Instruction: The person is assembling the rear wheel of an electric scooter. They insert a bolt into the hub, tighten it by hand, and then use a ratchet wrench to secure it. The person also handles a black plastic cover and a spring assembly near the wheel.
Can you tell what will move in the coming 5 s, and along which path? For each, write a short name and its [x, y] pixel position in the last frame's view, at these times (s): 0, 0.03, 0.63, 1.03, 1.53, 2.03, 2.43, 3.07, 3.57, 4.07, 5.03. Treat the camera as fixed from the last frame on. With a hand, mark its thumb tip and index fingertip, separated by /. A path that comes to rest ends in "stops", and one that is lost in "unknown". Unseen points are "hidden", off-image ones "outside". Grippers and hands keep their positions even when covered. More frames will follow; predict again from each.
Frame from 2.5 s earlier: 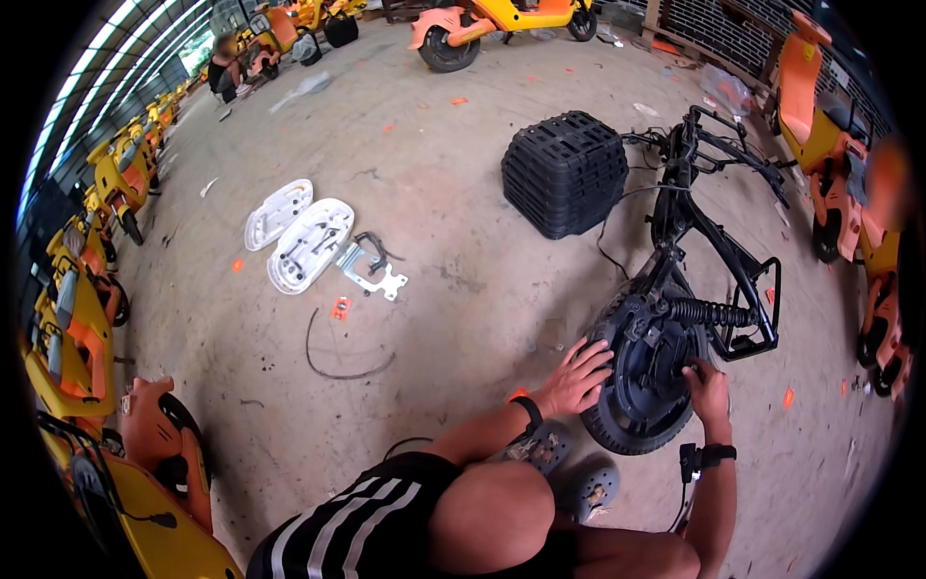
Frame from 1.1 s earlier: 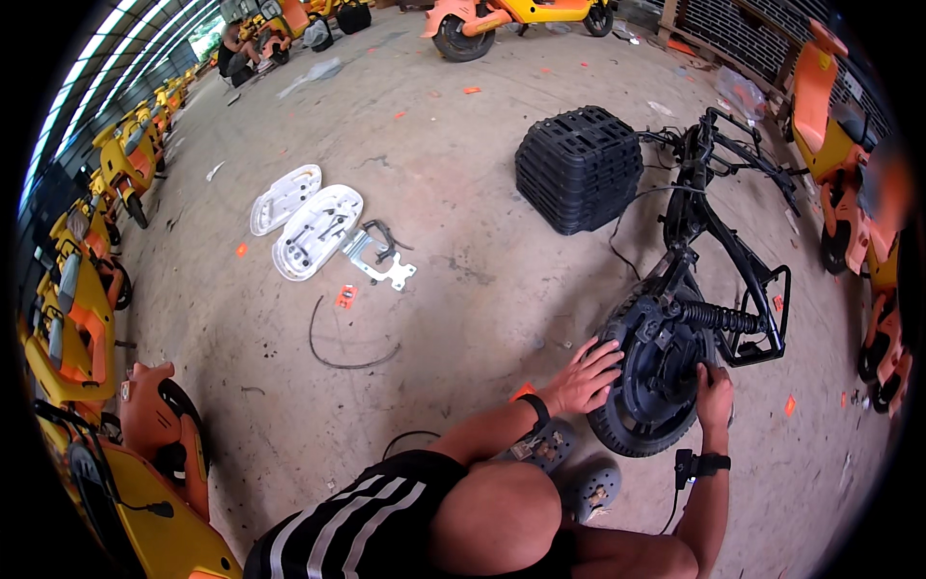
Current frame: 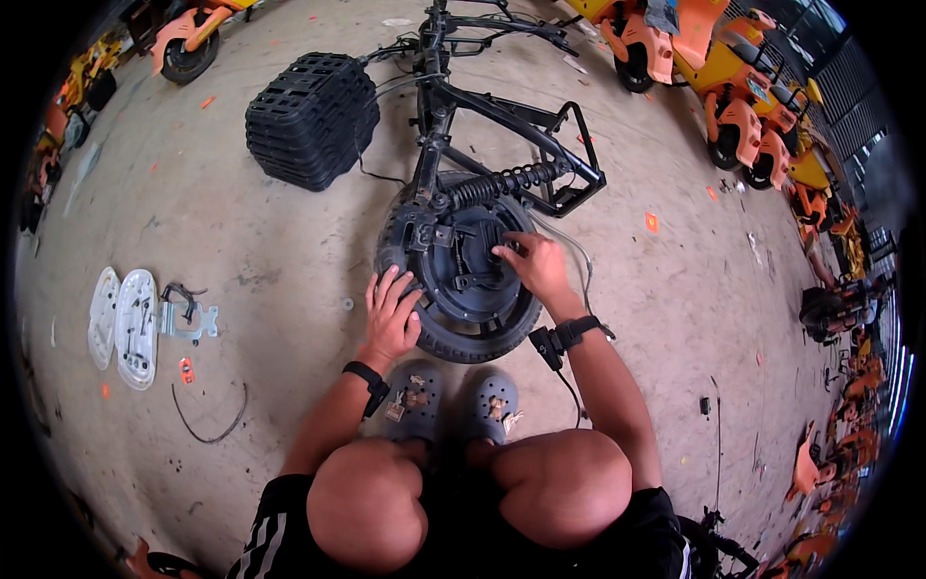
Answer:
left hand: [416, 311]/[418, 292] [415, 311]/[418, 291] [416, 312]/[418, 292] [412, 309]/[413, 292] [400, 326]/[405, 301] [476, 268]/[486, 247] [506, 257]/[510, 241] [494, 251]/[510, 244] stops
right hand: [499, 249]/[511, 237] [500, 250]/[510, 236] [500, 251]/[514, 246] [495, 249]/[508, 238] [494, 253]/[504, 236] [485, 260]/[502, 244] [486, 269]/[504, 238] [495, 269]/[510, 244] stops

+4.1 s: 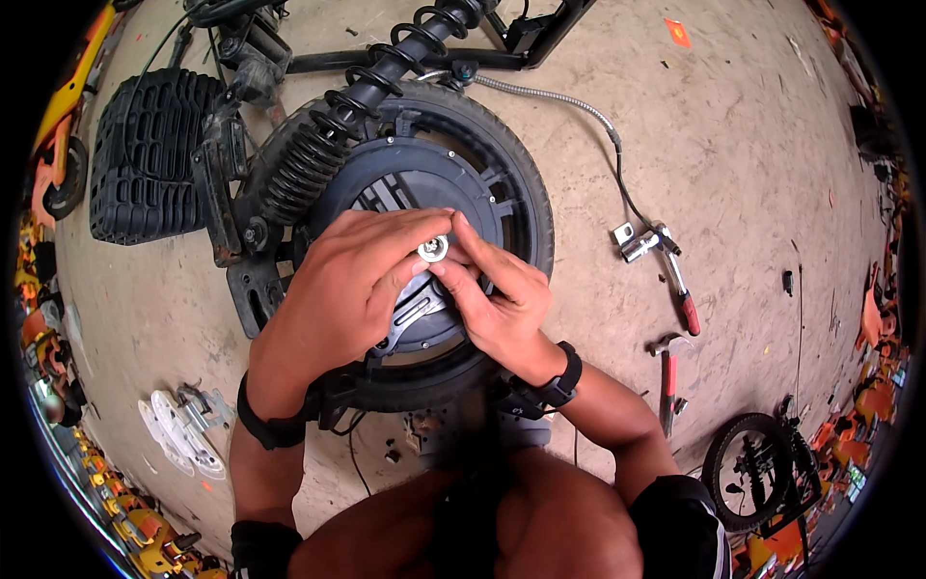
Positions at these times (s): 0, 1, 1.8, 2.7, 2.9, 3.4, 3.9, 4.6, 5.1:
left hand: [415, 257]/[443, 222] [407, 257]/[440, 221] [412, 256]/[431, 218] [411, 250]/[431, 217] [411, 250]/[428, 216] [410, 251]/[427, 218] [416, 254]/[431, 215] [407, 252]/[421, 216] [425, 271]/[430, 215]
right hand: [433, 269]/[452, 211] [439, 265]/[444, 238] [440, 260]/[443, 231] [436, 265]/[443, 228] [435, 261]/[442, 227] [434, 262]/[441, 228] [435, 262]/[440, 226] [435, 260]/[445, 230] [431, 262]/[444, 235]

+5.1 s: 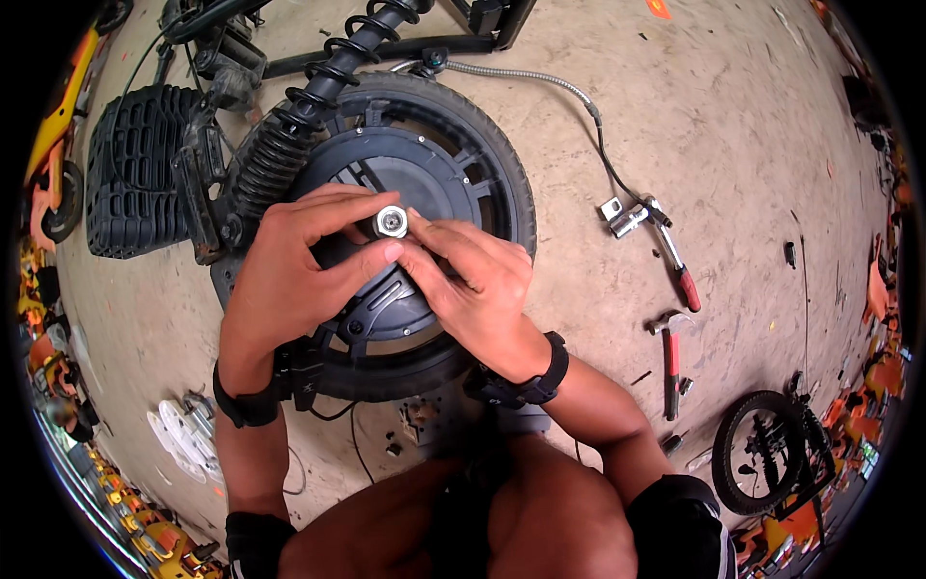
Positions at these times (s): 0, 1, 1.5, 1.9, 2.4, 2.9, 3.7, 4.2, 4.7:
left hand: [394, 253]/[395, 198] [383, 244]/[406, 192] [389, 247]/[405, 193] [393, 241]/[403, 197] [390, 238]/[409, 182] [380, 238]/[395, 197] [382, 212]/[377, 202] [398, 207]/[387, 193] [402, 206]/[390, 188]
right hand: [402, 245]/[412, 217] [415, 244]/[410, 217] [420, 240]/[409, 218] [421, 235]/[413, 214] [413, 242]/[413, 212] [407, 242]/[414, 205] [440, 196]/[454, 169] [429, 164]/[461, 153] [439, 177]/[451, 155]

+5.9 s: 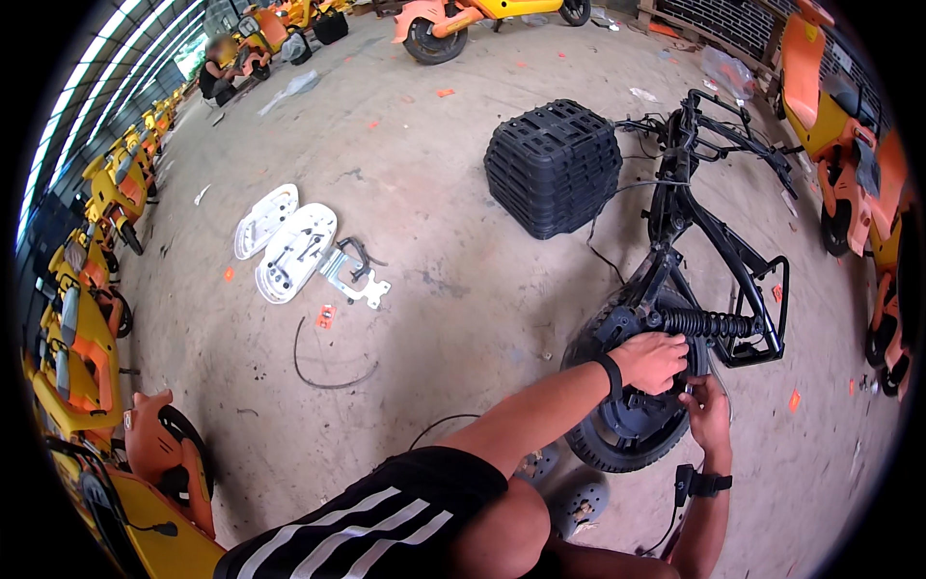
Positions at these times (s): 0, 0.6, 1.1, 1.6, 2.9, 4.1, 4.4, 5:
right hand: [685, 398]/[692, 384] [683, 394]/[695, 384] [682, 396]/[693, 384] [682, 389]/[697, 385] [688, 386]/[693, 382] [678, 378]/[687, 391] [675, 381]/[685, 381] [681, 389]/[687, 375]

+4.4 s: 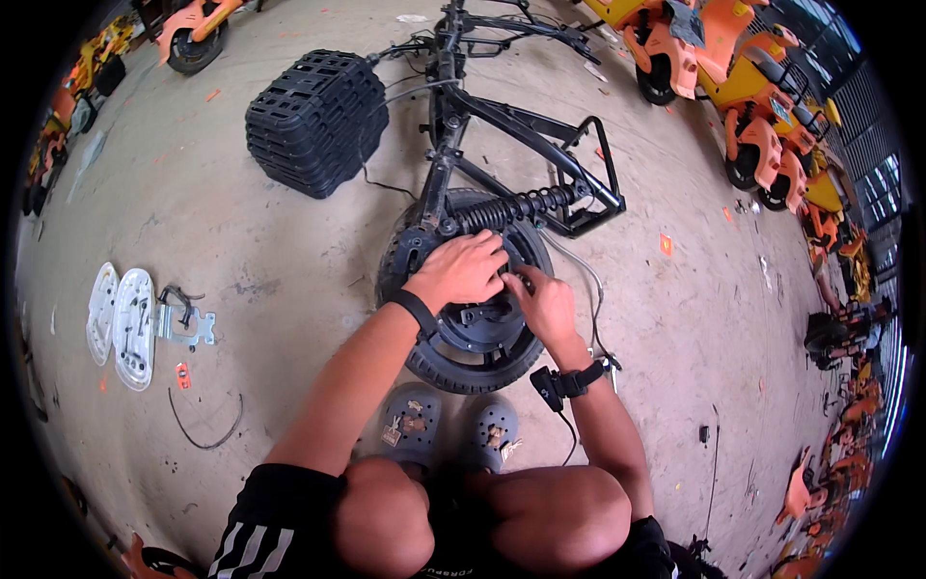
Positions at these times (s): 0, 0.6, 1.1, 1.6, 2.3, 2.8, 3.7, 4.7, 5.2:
right hand: [506, 277]/[519, 272] [518, 282]/[517, 266] [533, 282]/[524, 268] [516, 271]/[522, 269] [537, 273]/[535, 278] [515, 277]/[523, 265] [501, 297]/[500, 286] [522, 278]/[527, 268] [509, 280]/[512, 272]

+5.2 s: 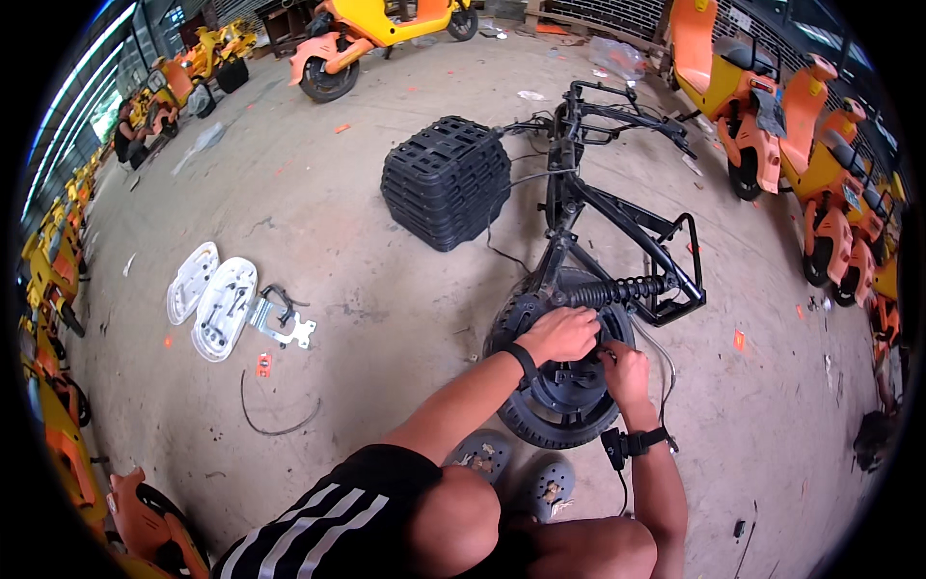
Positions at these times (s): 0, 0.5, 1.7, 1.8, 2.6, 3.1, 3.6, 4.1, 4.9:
left hand: [591, 337]/[585, 333] [539, 351]/[558, 336] [373, 365]/[405, 350] [383, 362]/[413, 348] [411, 400]/[433, 385] [419, 405]/[432, 403] [451, 421]/[464, 422] [465, 423]/[479, 424] [459, 423]/[472, 424]
right hand: [601, 354]/[605, 348] [596, 352]/[597, 349] [599, 348]/[595, 334] [601, 348]/[597, 334] [603, 354]/[608, 341] [600, 351]/[619, 343] [611, 352]/[622, 340] [617, 352]/[620, 337] [612, 355]/[614, 341]

